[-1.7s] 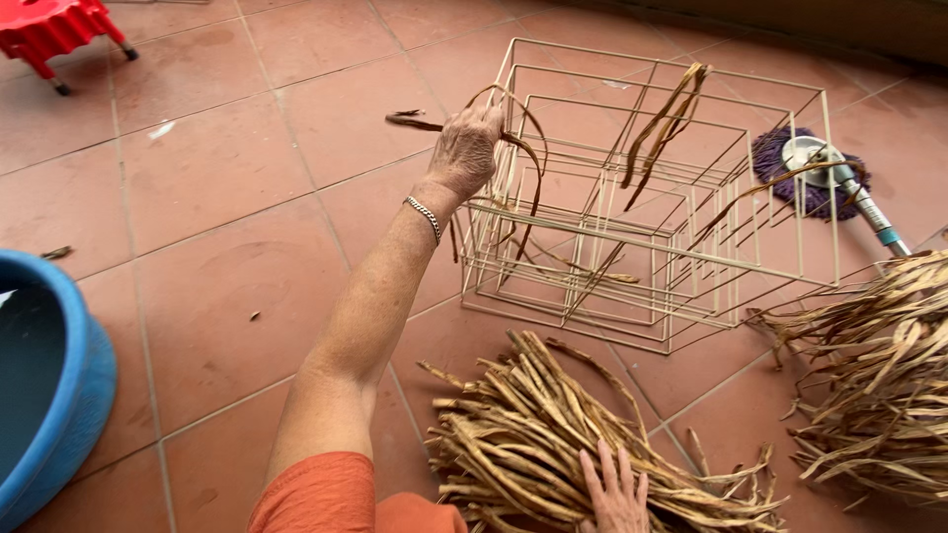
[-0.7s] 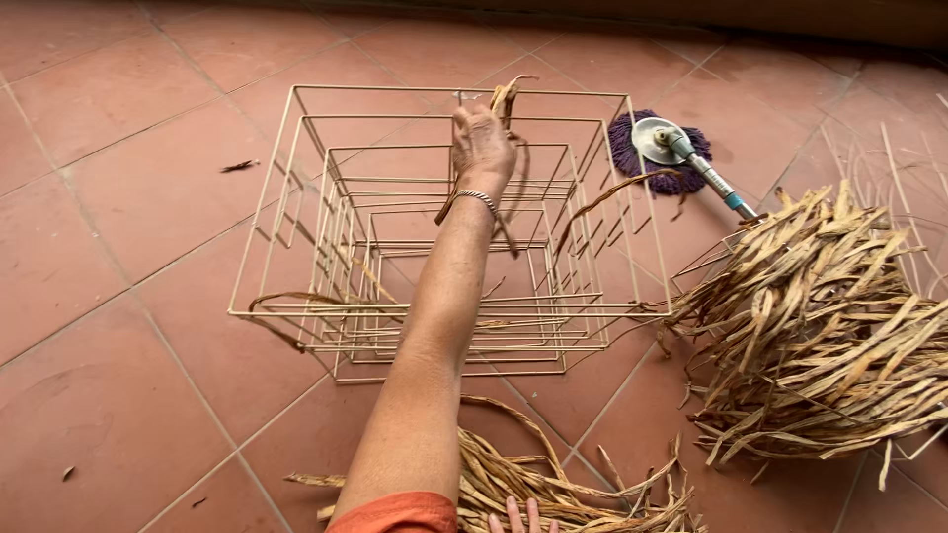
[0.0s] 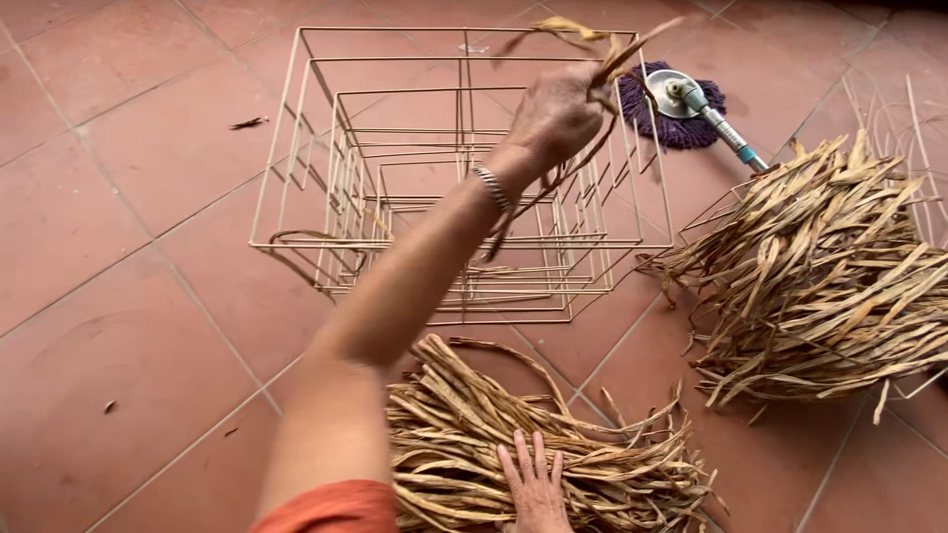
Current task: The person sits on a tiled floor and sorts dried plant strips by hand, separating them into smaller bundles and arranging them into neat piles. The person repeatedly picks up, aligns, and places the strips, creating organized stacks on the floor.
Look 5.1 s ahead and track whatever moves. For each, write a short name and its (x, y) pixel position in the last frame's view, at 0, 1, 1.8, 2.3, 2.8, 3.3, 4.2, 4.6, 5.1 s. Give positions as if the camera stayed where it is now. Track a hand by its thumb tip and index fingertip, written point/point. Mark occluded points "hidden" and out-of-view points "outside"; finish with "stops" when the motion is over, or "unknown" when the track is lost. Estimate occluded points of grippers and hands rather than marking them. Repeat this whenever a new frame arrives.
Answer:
small bundle of dried plant strips: (592, 104) (531, 438) (469, 447) (441, 449) (377, 452) (427, 438) (303, 395) (399, 505) (400, 479)
left hand: (586, 98)/(601, 91) (460, 489)/(470, 466) (446, 389)/(444, 408) (401, 375)/(421, 374) (413, 385)/(430, 401) (405, 369)/(422, 361) (339, 347)/(344, 347) (446, 447)/(463, 481) (420, 393)/(439, 386)
right hand: (507, 518)/(506, 452) (550, 432)/(528, 408) (475, 477)/(475, 449) (482, 468)/(477, 443) (538, 464)/(532, 437) (484, 493)/(470, 475) (661, 475)/(638, 447) (567, 523)/(530, 527) outside

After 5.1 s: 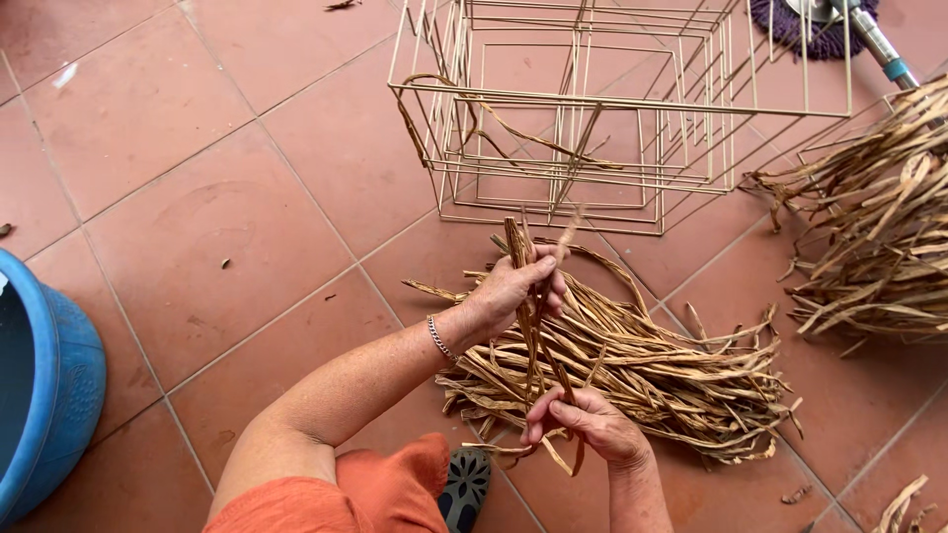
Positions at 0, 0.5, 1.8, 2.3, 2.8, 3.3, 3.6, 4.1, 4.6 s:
small bundle of dried plant strips: (530, 329) (500, 314) (545, 350) (506, 318) (496, 305) (491, 305) (504, 306) (480, 296) (483, 297)
left hand: (550, 256)/(564, 255) (542, 256)/(539, 254) (584, 326)/(586, 336) (520, 269)/(528, 286) (518, 268)/(520, 281) (495, 253)/(519, 259) (523, 267)/(544, 264) (476, 247)/(495, 257) (469, 247)/(495, 245)
right hand: (554, 403)/(535, 419) (740, 340)/(695, 334) (634, 336)/(592, 288) (542, 203)/(541, 188) (529, 148)/(540, 156) (557, 263)/(581, 280) (509, 314)/(528, 322) (488, 162)/(488, 143) (531, 192)/(521, 181)

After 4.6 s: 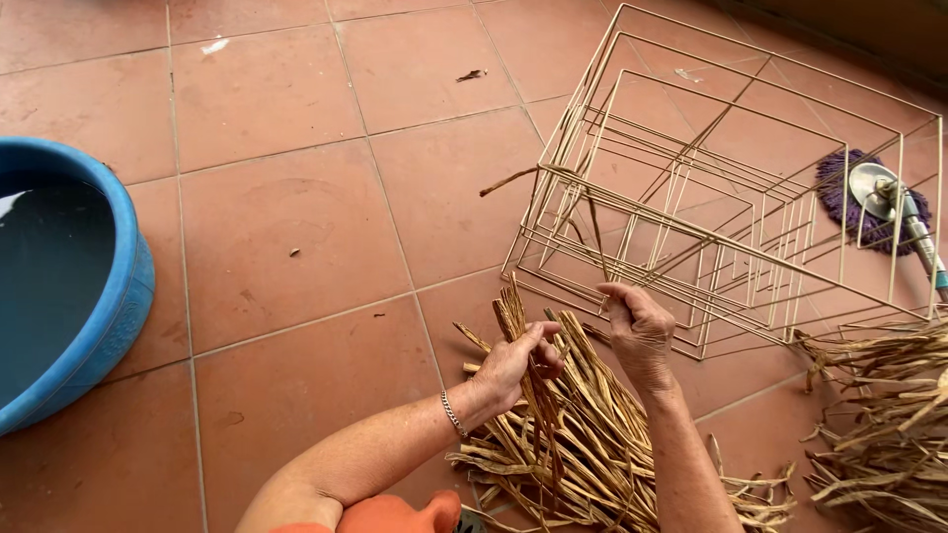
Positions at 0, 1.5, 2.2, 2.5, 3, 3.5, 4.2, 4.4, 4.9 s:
small bundle of dried plant strips: (533, 378) (511, 453) (510, 440) (345, 381) outside (379, 443) (443, 462) (450, 470) (454, 471)
left hand: (535, 325)/(558, 330) (533, 398)/(550, 415) (534, 391)/(543, 395) (374, 330)/(377, 332) outside (409, 397)/(409, 411) (458, 407)/(469, 422) (466, 425)/(475, 442) (481, 449)/(487, 450)
right hand: (613, 295)/(606, 283) (584, 512)/(561, 472) outside (591, 468)/(591, 447) (487, 484)/(510, 476) (587, 455)/(580, 461) outside (676, 525)/(683, 515) (564, 459)/(568, 457)

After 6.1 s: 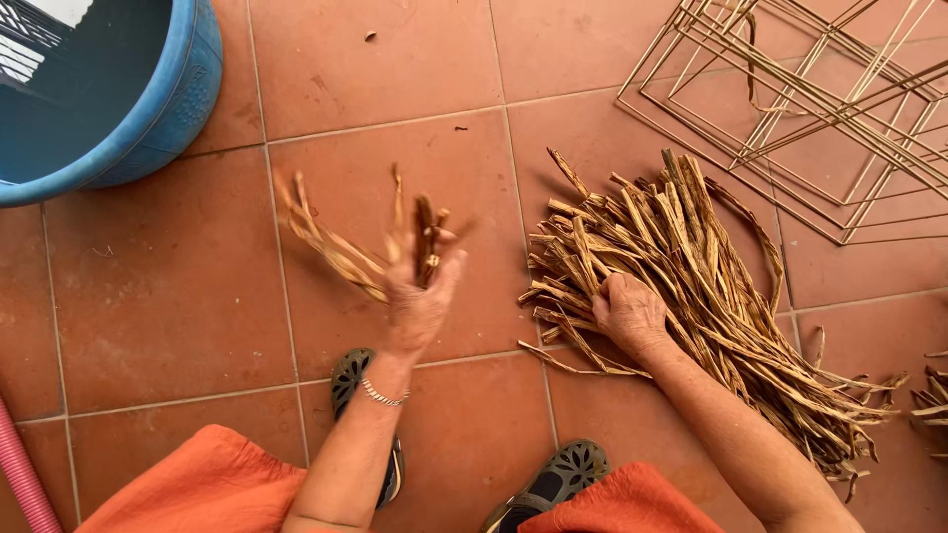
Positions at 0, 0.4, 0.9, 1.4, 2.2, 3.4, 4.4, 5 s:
small bundle of dried plant strips: (403, 266) (509, 346) (515, 335) (505, 371) (517, 397) (522, 367) (528, 355) (531, 352)
left hand: (459, 260)/(443, 231) (560, 313)/(556, 314) (538, 295)/(546, 294) (523, 344)/(534, 359) (538, 369)/(547, 370) (521, 323)/(536, 338) (545, 324)/(550, 331) (551, 327)/(554, 324)
right hand: (593, 299)/(607, 292) (571, 317)/(581, 315) (581, 337)/(590, 339) (582, 340)/(589, 338) (577, 349)/(585, 343) (578, 347)/(599, 330) (574, 339)/(574, 335) (560, 336)/(558, 332)

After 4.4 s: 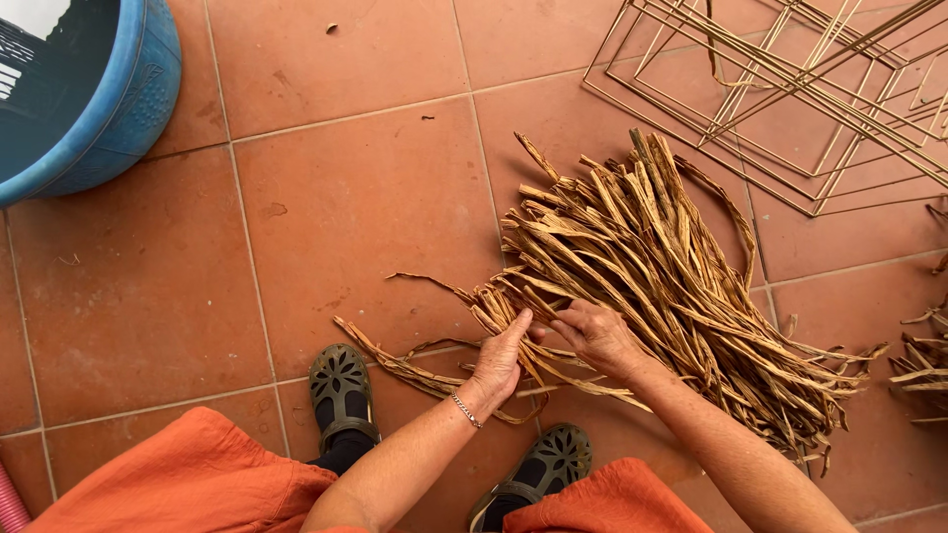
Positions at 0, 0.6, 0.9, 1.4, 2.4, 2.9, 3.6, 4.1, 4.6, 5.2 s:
small bundle of dried plant strips: (511, 343) (514, 341) (526, 341) (467, 299) (291, 259) (294, 284) (331, 248) stops
small bundle of dried plant strips: hidden hidden hidden hidden (551, 348) (540, 335) (528, 320) (538, 311) (530, 348) (534, 332)
left hand: (527, 312)/(533, 319) (533, 315)/(537, 312) (533, 310)/(549, 318) (452, 242)/(458, 265) (365, 227)/(375, 192) (416, 246)/(412, 214) (443, 207)/(408, 131) (508, 270)/(518, 274) (529, 296)/(529, 297) (550, 298)/(550, 290)
right hand: (557, 326)/(558, 322) (543, 323)/(541, 320) (583, 330)/(599, 273) (672, 311)/(674, 254) (629, 292)/(647, 247) (399, 204)/(407, 162) (531, 332)/(538, 321) (545, 333)/(553, 332) (604, 303)/(617, 258) (601, 293)/(614, 285)

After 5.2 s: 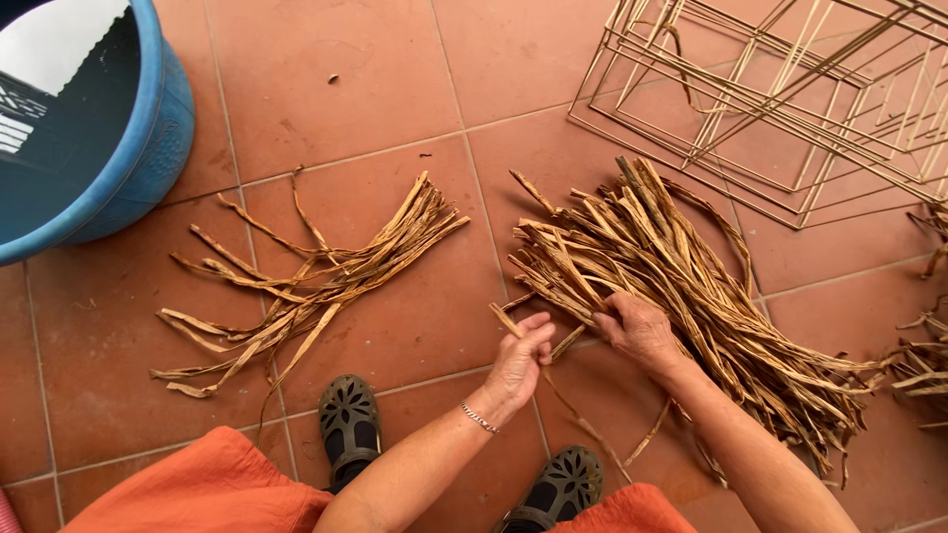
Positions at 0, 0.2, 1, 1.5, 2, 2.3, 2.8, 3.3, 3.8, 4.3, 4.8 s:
small bundle of dried plant strips: (536, 358) (553, 313) (536, 367) (544, 359) (550, 354) (554, 358) (433, 296) (546, 342) (540, 354) (531, 329) (18, 286)
left hand: (550, 324)/(548, 317) (554, 303)/(557, 300) (528, 327)/(536, 328) (544, 323)/(544, 318) (540, 315)/(546, 313) (544, 318)/(549, 316) (447, 266)/(455, 211) (565, 348)/(573, 330) (584, 342)/(583, 331) (567, 305)/(578, 294) (72, 114)/(95, 144)
right hand: (598, 317)/(610, 310) (574, 340)/(587, 335) (573, 326)/(582, 324) (559, 358)/(565, 348) (561, 331)/(569, 330) (583, 337)/(584, 324) (640, 333)/(624, 293) (650, 217)/(596, 184) (557, 296)/(528, 248) (632, 221)/(581, 191) (553, 357)/(546, 333)

